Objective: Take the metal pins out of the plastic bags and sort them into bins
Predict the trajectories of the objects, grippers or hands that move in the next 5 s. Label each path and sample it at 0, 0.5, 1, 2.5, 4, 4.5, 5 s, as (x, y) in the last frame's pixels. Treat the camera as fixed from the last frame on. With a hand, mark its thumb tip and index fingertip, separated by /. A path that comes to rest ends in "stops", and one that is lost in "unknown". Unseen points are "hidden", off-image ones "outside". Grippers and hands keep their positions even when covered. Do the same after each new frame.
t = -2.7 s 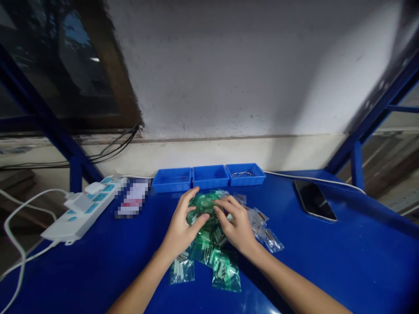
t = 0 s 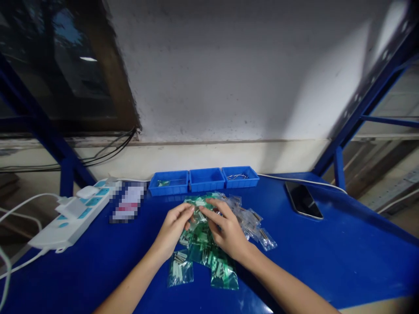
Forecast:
small green plastic bag of pins: (198, 209) (201, 204) (193, 206) (198, 212) (205, 216) (198, 214) (197, 214)
left hand: (192, 205)/(197, 212) (196, 215)/(203, 212) (184, 201)/(190, 209) (192, 214)/(194, 218) (199, 219)/(205, 215) (188, 209)/(194, 201) (194, 211)/(191, 200)
right hand: (212, 219)/(199, 207) (207, 199)/(203, 210) (207, 209)/(193, 202) (207, 225)/(204, 216) (210, 217)/(205, 213) (208, 217)/(203, 215) (204, 224)/(197, 217)

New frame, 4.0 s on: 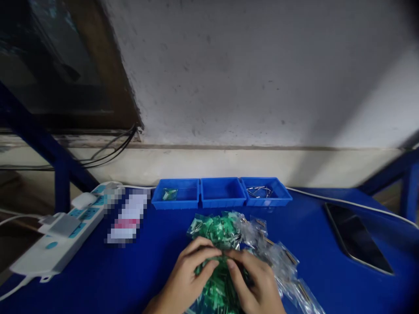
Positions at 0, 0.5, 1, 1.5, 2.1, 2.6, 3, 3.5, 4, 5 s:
small green plastic bag of pins: (222, 257) (213, 255) (212, 254) (213, 248) (217, 254) (213, 249) (176, 185) (223, 173) (209, 184) (207, 188)
left hand: (213, 258)/(222, 252) (200, 245)/(208, 229) (208, 249)/(203, 227) (207, 252)/(203, 230) (209, 263)/(215, 275) (205, 249)/(207, 241) (173, 195)/(165, 187) (207, 185)/(213, 179) (204, 184)/(202, 168) (197, 185)/(199, 173)
right hand: (230, 262)/(222, 254) (228, 266)/(220, 258) (223, 278)/(213, 261) (224, 284)/(214, 265) (225, 262)/(224, 240) (232, 261)/(215, 262) (236, 255)/(228, 247) (238, 176)/(235, 169) (227, 189)/(215, 186) (222, 188)/(210, 181)

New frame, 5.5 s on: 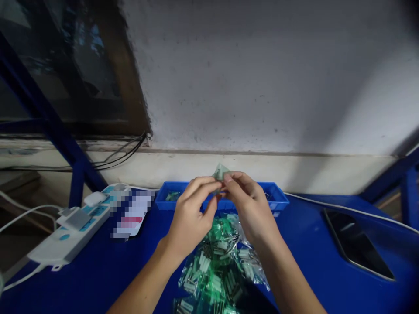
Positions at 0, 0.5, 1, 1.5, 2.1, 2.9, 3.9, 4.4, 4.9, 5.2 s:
small green plastic bag of pins: (221, 177) (204, 179) (196, 178) (210, 187) (205, 217) (220, 238) (225, 232) (216, 238) (225, 239) (217, 236)
left hand: (215, 195)/(226, 186) (188, 169)/(208, 178) (188, 185)/(194, 174) (198, 192)/(208, 198) (203, 226)/(198, 223) (208, 236)/(211, 244) (219, 242)/(226, 234) (211, 231)/(215, 231) (218, 249)/(226, 236) (209, 232)/(210, 229)
right hand: (225, 177)/(223, 178) (216, 194)/(208, 186) (211, 199)/(202, 186) (219, 192)/(212, 185) (224, 237)/(213, 233) (227, 238)/(225, 237) (229, 240)/(224, 226) (225, 253)/(214, 237) (231, 236)/(225, 236) (227, 240)/(222, 232)

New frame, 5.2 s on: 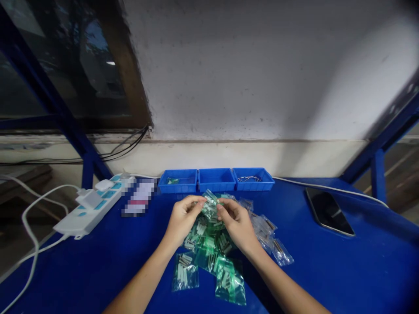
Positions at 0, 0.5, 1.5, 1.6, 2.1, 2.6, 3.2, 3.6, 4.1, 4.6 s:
small green plastic bag of pins: (210, 205) (209, 208) (221, 202) (220, 206) (211, 205) (218, 198) (211, 202) (210, 203) (215, 207) (206, 202)
left hand: (203, 202)/(204, 201) (191, 199)/(191, 196) (212, 212)/(219, 209) (207, 205)/(213, 207) (204, 203)/(205, 200) (210, 210)/(215, 208) (206, 203)/(205, 202) (203, 204)/(202, 202) (203, 209)/(205, 211) (198, 198)/(202, 203)
right hand: (218, 205)/(215, 203) (221, 206)/(224, 210) (222, 203)/(225, 201) (222, 206)/(224, 204) (220, 211)/(215, 204) (223, 200)/(222, 203) (225, 210)/(215, 206) (295, 209)/(305, 203) (240, 202)/(238, 202) (212, 206)/(210, 205)

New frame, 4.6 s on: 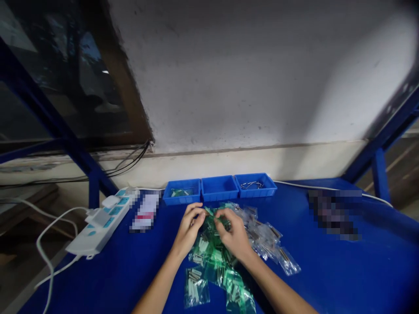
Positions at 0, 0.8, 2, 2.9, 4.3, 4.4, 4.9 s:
small green plastic bag of pins: (210, 215) (212, 212) (220, 213) (219, 212) (211, 223) (211, 219) (220, 220)
left hand: (202, 212)/(206, 216) (210, 219)/(213, 216) (209, 216)/(215, 218) (212, 223)/(218, 218) (208, 214)/(210, 219) (208, 214)/(208, 217) (215, 225)/(220, 216)
right hand: (217, 219)/(215, 218) (219, 218)/(213, 213) (225, 208)/(221, 205) (224, 212)/(221, 218) (223, 226)/(213, 222) (225, 227)/(217, 223) (227, 213)/(227, 219)

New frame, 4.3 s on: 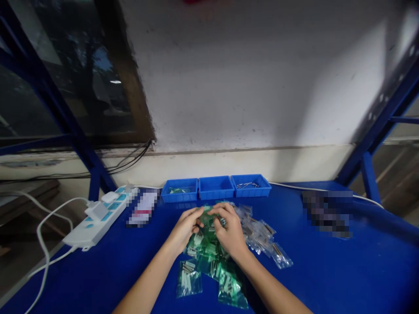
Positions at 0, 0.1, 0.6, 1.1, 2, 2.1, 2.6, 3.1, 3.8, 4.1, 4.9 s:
small green plastic bag of pins: (208, 215) (207, 212) (215, 213) (219, 211) (216, 214) (215, 213) (210, 214) (216, 209) (213, 213) (209, 221) (213, 206)
left hand: (204, 207)/(206, 213) (204, 207)/(204, 211) (211, 217)/(216, 209) (212, 219)/(217, 215) (204, 219)/(214, 215) (204, 217)/(213, 213) (204, 208)/(205, 208) (212, 217)/(217, 216) (203, 204)/(211, 216) (207, 209)/(208, 215) (210, 221)/(217, 213)
right hand: (219, 218)/(209, 214) (220, 219)/(213, 215) (223, 205)/(222, 211) (223, 210)/(224, 205) (220, 204)/(217, 211) (218, 206)/(217, 209) (220, 221)/(210, 211) (221, 204)/(217, 209) (217, 221)/(211, 210) (220, 229)/(206, 216) (218, 207)/(215, 211)

